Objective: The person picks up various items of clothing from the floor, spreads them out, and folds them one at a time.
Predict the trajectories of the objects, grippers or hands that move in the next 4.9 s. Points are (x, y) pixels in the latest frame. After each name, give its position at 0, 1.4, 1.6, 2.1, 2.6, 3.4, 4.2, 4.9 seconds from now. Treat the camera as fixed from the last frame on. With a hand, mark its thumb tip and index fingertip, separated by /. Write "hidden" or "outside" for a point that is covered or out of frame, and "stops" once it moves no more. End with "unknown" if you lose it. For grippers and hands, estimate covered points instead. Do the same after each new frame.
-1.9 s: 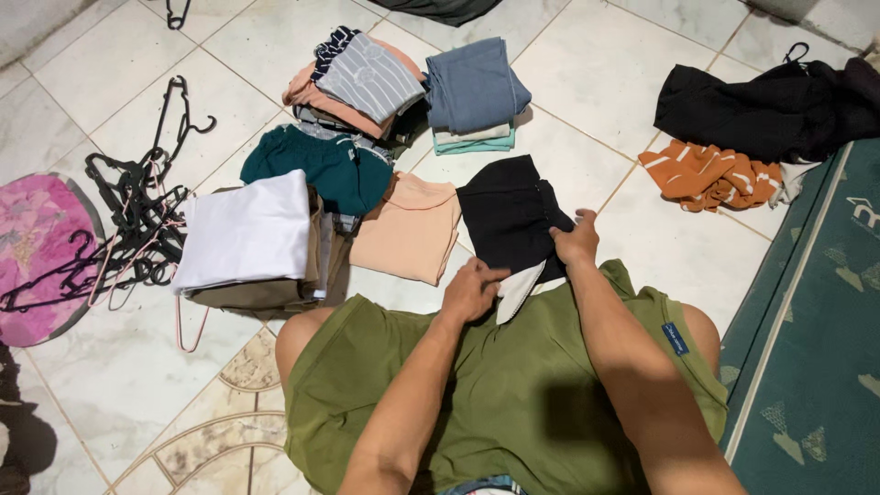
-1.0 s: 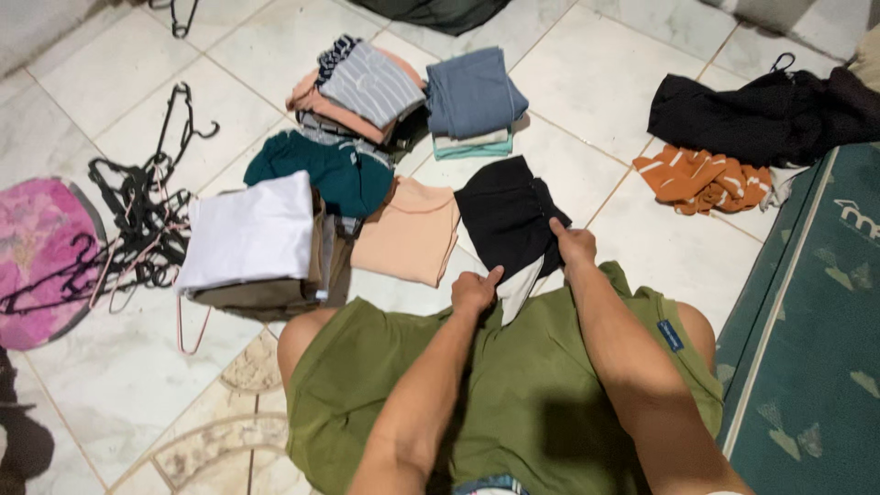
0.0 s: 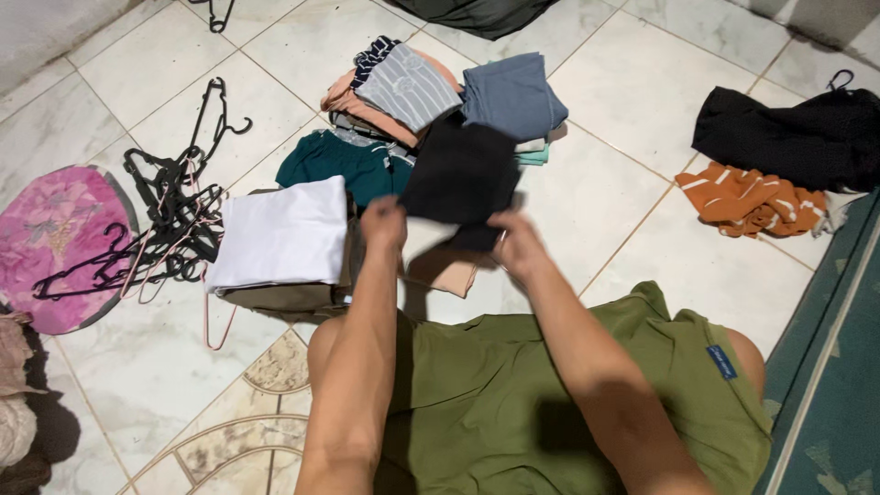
black folded shorts: (461, 179) (442, 219) stops
orange white-striped shirt: (751, 201) (751, 201) (739, 186) (686, 183) (547, 257) (594, 239) (569, 239) (525, 243)
left hand: (399, 210)/(396, 203) (494, 252)/(466, 218) (536, 242)/(516, 217) (539, 221)/(530, 249) (502, 268)/(504, 267) (465, 199)/(479, 209) (417, 179)/(430, 178) (426, 260)/(423, 270)
right hand: (494, 216)/(491, 210) (630, 212)/(640, 211) (664, 215)/(687, 198) (608, 234)/(587, 236) (576, 253)/(589, 243) (689, 186)/(675, 181) (726, 177)/(704, 177) (622, 268)/(626, 275)

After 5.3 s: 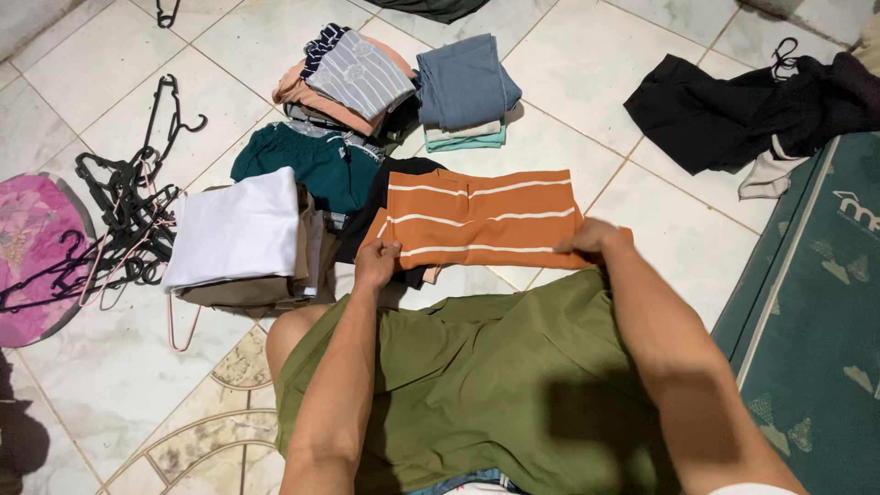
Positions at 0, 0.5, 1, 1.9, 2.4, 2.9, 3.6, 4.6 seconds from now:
orange white-striped shirt: (481, 217) (507, 180) (506, 181) (484, 202) (602, 43) (581, 194) (591, 171) (581, 174)
left hand: (398, 243)/(392, 256) (355, 185)/(356, 185) (373, 98)/(355, 80) (426, 182)/(416, 185) outside (474, 255)/(482, 235) (503, 170)/(498, 173) (505, 223)/(511, 215)
right hand: (560, 250)/(575, 242) (658, 155)/(655, 154) (668, 145)/(655, 141) (618, 158)/(610, 161) outside (677, 270)/(681, 261) (674, 232)/(676, 237) (641, 212)/(639, 206)

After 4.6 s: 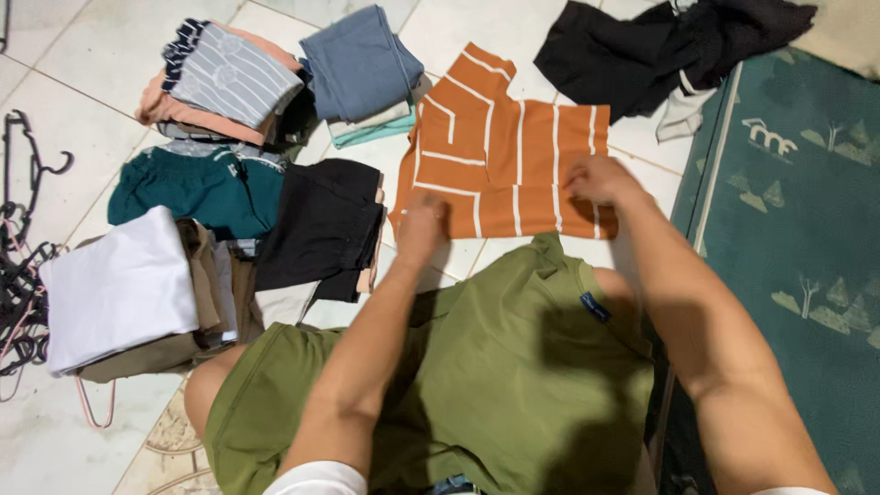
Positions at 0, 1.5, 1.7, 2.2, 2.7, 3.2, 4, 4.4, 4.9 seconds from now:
orange white-striped shirt: (502, 158) (505, 162) (513, 159) (514, 167) (510, 161) (514, 163) (521, 159) (523, 162) (523, 167)
left hand: (434, 222)/(439, 211) (466, 231)/(467, 233) (451, 209)/(457, 216) (498, 218)/(490, 219) (466, 230)/(469, 231) (475, 231)/(478, 234) (465, 208)/(471, 217) (479, 207)/(486, 211) (439, 177)/(448, 185)
right hand: (572, 186)/(569, 178) (517, 215)/(517, 219) (515, 199)/(515, 207) (510, 214)/(508, 217) (504, 204)/(504, 209) (511, 210)/(509, 214) (513, 208)/(513, 214) (501, 207)/(499, 209) (502, 200)/(506, 199)

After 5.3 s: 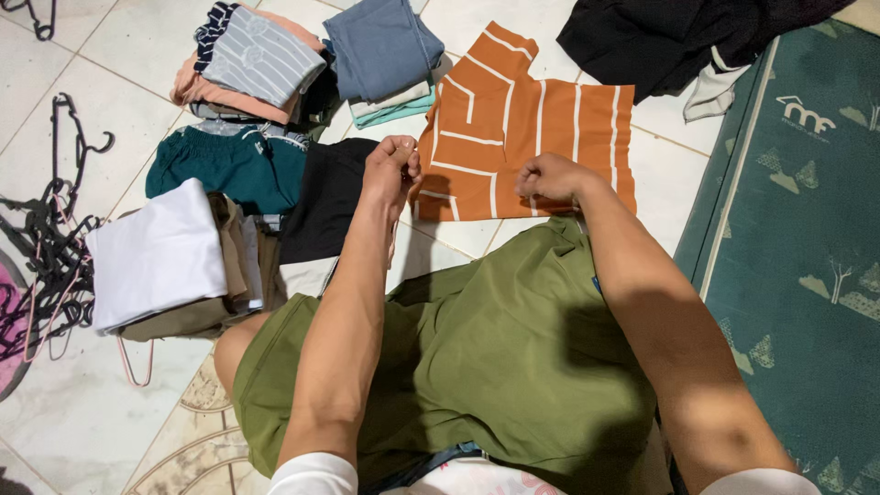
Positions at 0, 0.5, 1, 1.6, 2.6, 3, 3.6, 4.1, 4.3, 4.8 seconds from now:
orange white-striped shirt: (520, 138) (517, 135) (516, 143) (513, 160) (442, 277) (442, 277) (505, 141) (535, 154) (549, 143) (544, 142)
left hand: (408, 142)/(411, 148) (506, 232)/(487, 209) (470, 199)/(460, 205) (451, 207)/(450, 215) outside outside (453, 202)/(453, 182) (481, 180)/(473, 178) (476, 126)/(467, 129) (462, 91)/(453, 93)
right hand: (517, 190)/(522, 188) (526, 182)/(527, 182) (518, 188)/(520, 186) (498, 209)/(497, 209) (42, 345)/(1, 316) (202, 237)/(147, 143) (574, 175)/(579, 156) (623, 158)/(616, 144) (629, 131)/(625, 96) (625, 99)/(628, 87)

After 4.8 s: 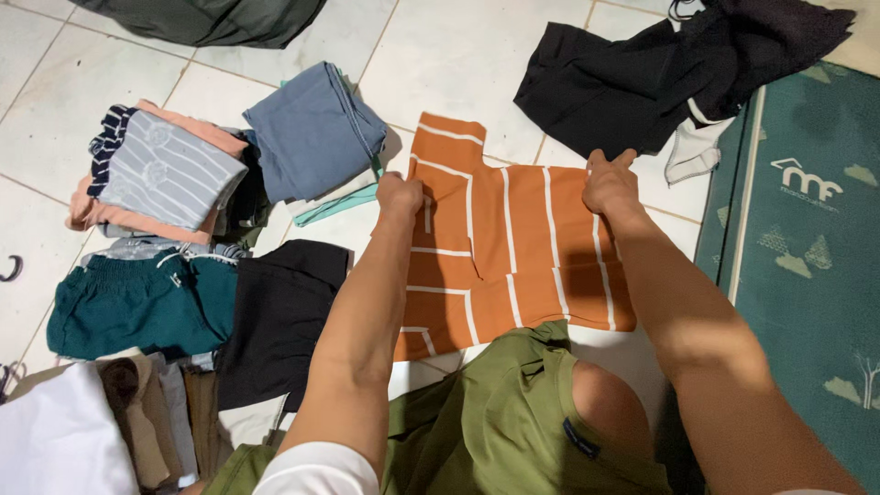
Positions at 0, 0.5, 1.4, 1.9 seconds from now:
orange white-striped shirt: (506, 247) (507, 286) (492, 302) (491, 296)
left hand: (417, 182)/(409, 183) (402, 256)/(407, 250) (434, 310)/(433, 300) (480, 331)/(478, 291)
right hand: (591, 183)/(594, 169) (628, 234)/(623, 219) (610, 263)/(631, 257) (578, 270)/(599, 270)

